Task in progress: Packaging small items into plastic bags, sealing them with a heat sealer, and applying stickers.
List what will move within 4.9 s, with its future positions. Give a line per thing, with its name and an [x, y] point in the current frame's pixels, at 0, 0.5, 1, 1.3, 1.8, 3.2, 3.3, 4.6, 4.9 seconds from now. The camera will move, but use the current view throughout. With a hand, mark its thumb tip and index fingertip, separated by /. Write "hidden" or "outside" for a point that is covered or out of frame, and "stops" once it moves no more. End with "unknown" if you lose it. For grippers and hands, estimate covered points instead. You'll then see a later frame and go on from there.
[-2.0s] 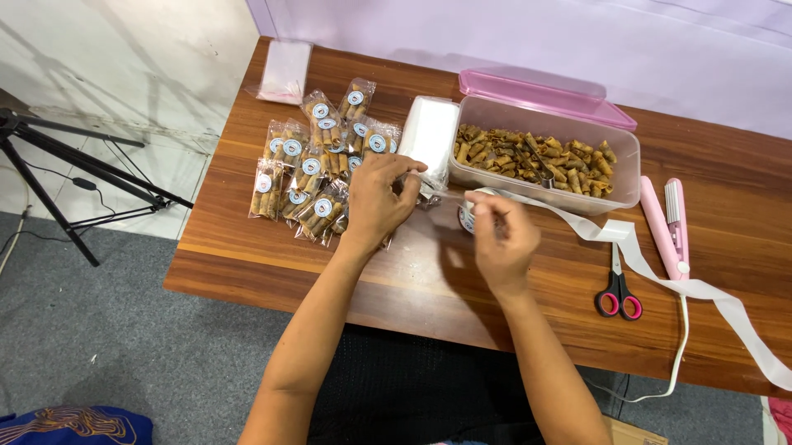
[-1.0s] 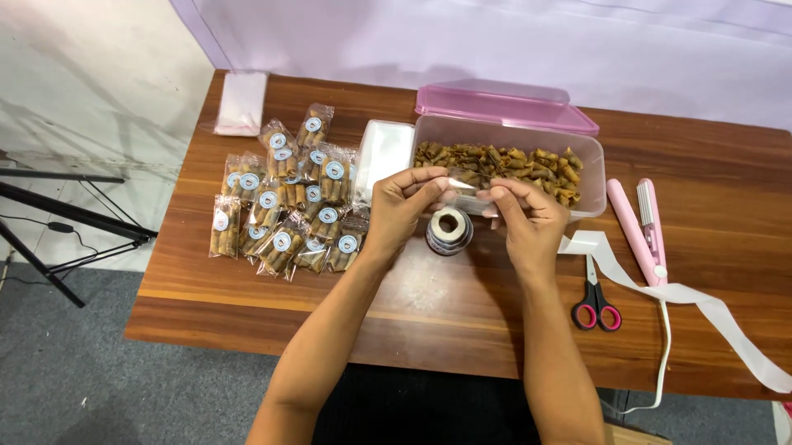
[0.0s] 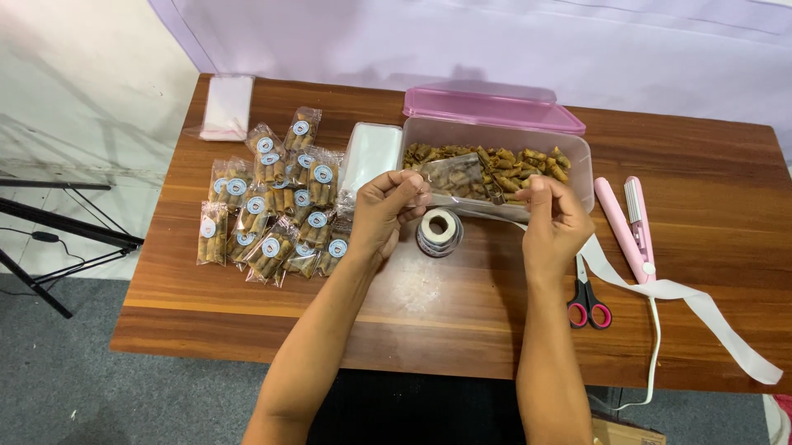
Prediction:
small clear plastic bag: [452, 177] [430, 163] [427, 160] [425, 159] [425, 161] [434, 173] [436, 173] [443, 181] [443, 181]
metal tongs: [490, 183] [490, 183] [486, 159] [479, 157] [473, 138] [547, 161] [544, 162] [489, 180] [496, 176]
fried snack roll: hidden hidden hidden hidden hidden [479, 163] [476, 164] [424, 194] [423, 193]
left hand: [418, 179]/[418, 177] [397, 167]/[399, 167] [391, 167]/[394, 165] [389, 167]/[391, 165] [390, 168]/[392, 166] [402, 172]/[407, 166] [404, 172]/[408, 167] [421, 182]/[420, 175] [418, 181]/[416, 172]
right hand: [540, 178]/[532, 175] [478, 204]/[498, 184] [490, 165]/[501, 151] [485, 155]/[498, 141] [498, 136]/[502, 125] [592, 158]/[589, 158] [591, 157]/[587, 154] [530, 170]/[537, 152] [538, 168]/[545, 150]

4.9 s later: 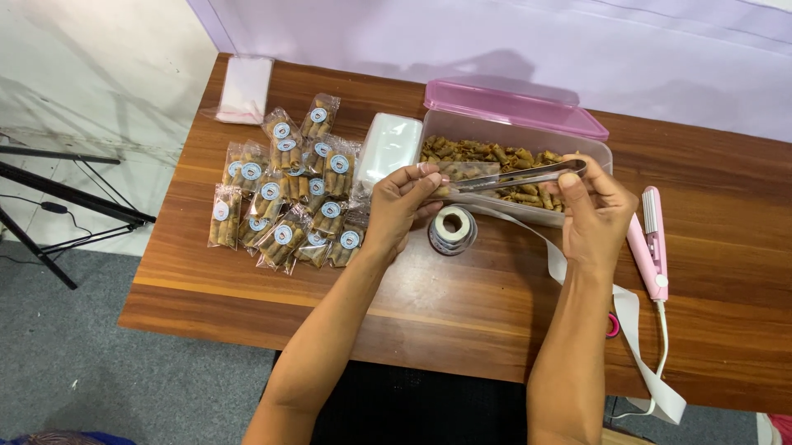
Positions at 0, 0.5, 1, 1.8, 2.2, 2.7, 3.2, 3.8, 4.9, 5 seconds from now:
small clear plastic bag: [463, 179] [457, 172] [438, 152] [442, 154] [442, 153] [451, 160] [453, 170] [462, 169] [440, 149] [441, 149]
metal tongs: [517, 178] [506, 178] [504, 162] [475, 149] [505, 157] [572, 159] [520, 160] [516, 162] [499, 165] [497, 162]
fried snack roll: [442, 190] [436, 188] [417, 172] [419, 174] [420, 174] hidden hidden hidden hidden hidden
fried snack roll: hidden hidden hidden hidden hidden [498, 156] [447, 169] [444, 170] [417, 160] [419, 158]
left hand: [438, 178]/[436, 169] [434, 172]/[431, 165] [409, 160]/[409, 152] [411, 162]/[408, 154] [412, 162]/[409, 154] [421, 167]/[419, 158] [421, 166]/[426, 159] [441, 179]/[434, 162] [413, 164]/[411, 152] [414, 163]/[413, 151]
right hand: [563, 173]/[570, 155] [550, 174]/[558, 155] [543, 169]/[552, 151] [504, 140]/[505, 128] [545, 152]/[550, 139] [616, 158]/[617, 155] [564, 161]/[567, 155] [558, 163]/[562, 155] [528, 164]/[530, 152] [524, 161]/[525, 149]

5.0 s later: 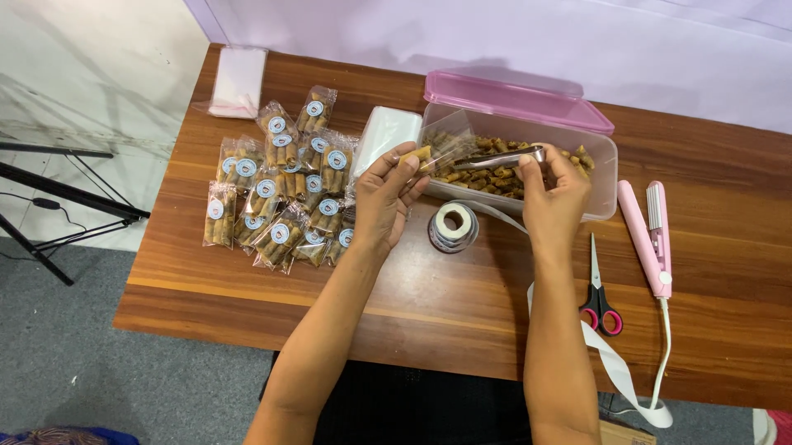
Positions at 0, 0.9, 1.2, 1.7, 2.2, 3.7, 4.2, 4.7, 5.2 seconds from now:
metal tongs: [499, 158] [479, 167] [501, 150] [496, 167] [545, 152] [554, 152] [512, 144] [509, 135] [496, 130]
right hand: [527, 157]/[529, 145] [509, 166]/[515, 149] [536, 158]/[542, 138] [521, 166]/[528, 147] [573, 157]/[582, 141] [584, 158]/[592, 144] [542, 140]/[547, 130] [544, 123]/[544, 121] [529, 118]/[531, 115]

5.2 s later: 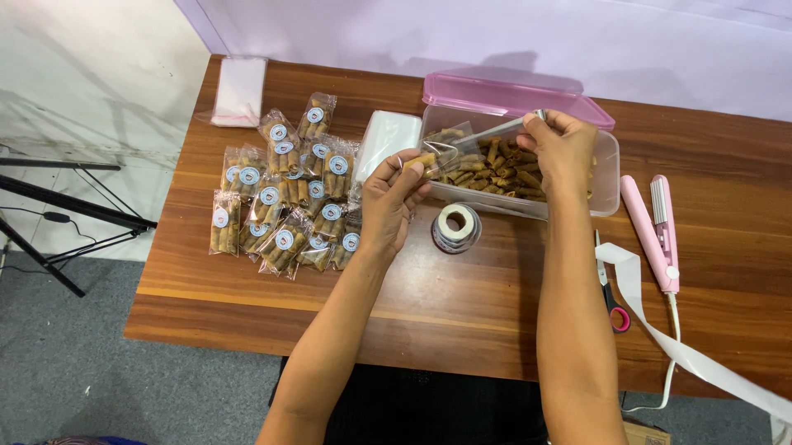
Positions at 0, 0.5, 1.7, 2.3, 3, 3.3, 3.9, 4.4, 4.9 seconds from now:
metal tongs: [495, 130] [567, 139] [521, 152] [524, 147] [506, 152] [516, 151] [503, 155] [505, 156] [515, 141]
fried snack roll: [422, 161] [426, 164] [422, 165] [425, 170] [433, 173] [431, 171] [432, 171] [432, 170] [422, 160]
fried snack roll: hidden [497, 139] [450, 141] [453, 145] [429, 158] [437, 156] [423, 160] [422, 161] [404, 156]
left hand: [417, 167]/[415, 154] [424, 169]/[423, 157] [422, 166]/[417, 156] [424, 170]/[421, 162] [432, 176]/[426, 166] [430, 172]/[426, 159] [432, 174]/[428, 154] [433, 172]/[429, 156] [417, 163]/[413, 150]
right hand: [527, 116]/[530, 114] [607, 140]/[606, 147] [564, 153]/[569, 145] [567, 153]/[570, 146] [553, 154]/[558, 144] [562, 152]/[566, 144] [550, 154]/[554, 145] [551, 154]/[557, 144] [539, 155]/[551, 135]

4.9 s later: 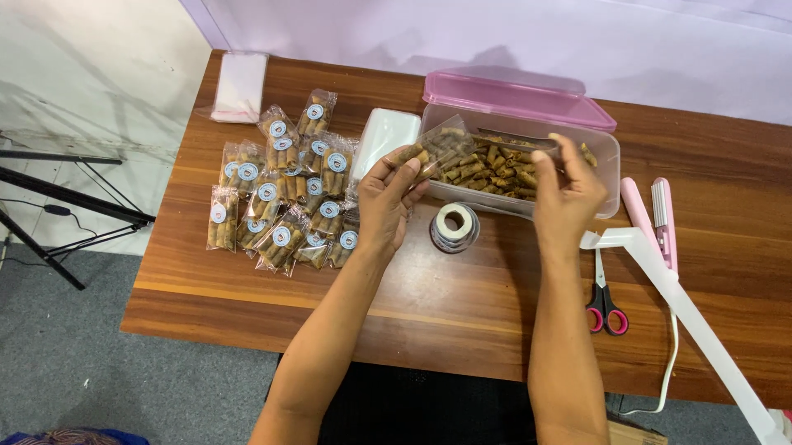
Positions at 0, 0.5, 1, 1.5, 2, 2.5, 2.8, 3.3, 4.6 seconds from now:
small clear plastic bag: [436, 147] [436, 147] [440, 150] [446, 156] [446, 161] [447, 159] [449, 161] [442, 151] [441, 150]
metal tongs: [514, 141] [473, 155] [531, 142] [556, 147] [539, 154] [511, 161] [513, 160] [550, 150] [503, 157]
fried snack roll: [402, 155] [401, 156] [405, 157] [411, 159] [416, 162] [419, 161] [420, 161] [409, 156] [408, 156]
fried snack roll: hidden hidden [471, 133] [488, 140] [471, 149] [441, 162] [442, 162] [436, 158] [435, 157]
left hand: [415, 162]/[411, 149] [413, 164]/[410, 150] [419, 166]/[415, 152] [425, 170]/[422, 155] [429, 172]/[426, 157] [432, 170]/[425, 153] [432, 172]/[426, 155] [419, 168]/[417, 153] [419, 166]/[413, 151]
right hand: [537, 156]/[549, 136] [472, 159]/[474, 140] [567, 149]/[574, 136] [602, 150]/[600, 146] [582, 151]/[581, 151] [555, 157]/[561, 149] [557, 157]/[565, 148] [583, 154]/[572, 160] [506, 171]/[508, 152]

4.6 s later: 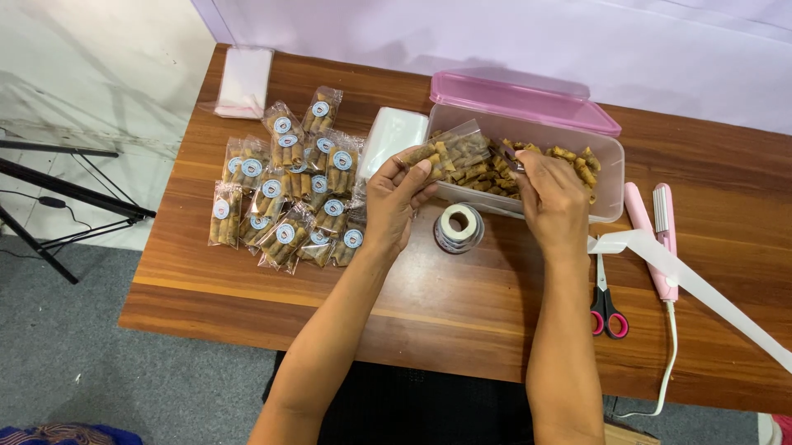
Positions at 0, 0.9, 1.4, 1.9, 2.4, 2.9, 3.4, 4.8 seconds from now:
small clear plastic bag: [449, 150] [447, 149] [447, 149] [452, 156] [452, 158] [454, 159] [460, 169] [463, 158]
metal tongs: [512, 158] [500, 165] [508, 153] [572, 142] [557, 147] [561, 150] [537, 156] [552, 181]
fried snack roll: [416, 155] [414, 154] [413, 154] [419, 157] [422, 157] [423, 157] [436, 161] [432, 163]
fried snack roll: hidden hidden hidden [508, 131] [488, 149] [493, 150] [470, 169] [469, 165]
left hand: [427, 164]/[421, 150] [425, 163]/[421, 148] [425, 164]/[420, 149] [433, 167]/[427, 152] [434, 166]/[428, 149] [434, 166]/[429, 149] [449, 172]/[442, 149] [446, 178]/[445, 159]
right hand: [514, 172]/[517, 153] [497, 178]/[498, 158] [519, 166]/[524, 143] [614, 157]/[617, 146] [598, 156]/[598, 148] [605, 158]/[605, 151] [579, 158]/[583, 147] [538, 194]/[557, 178]

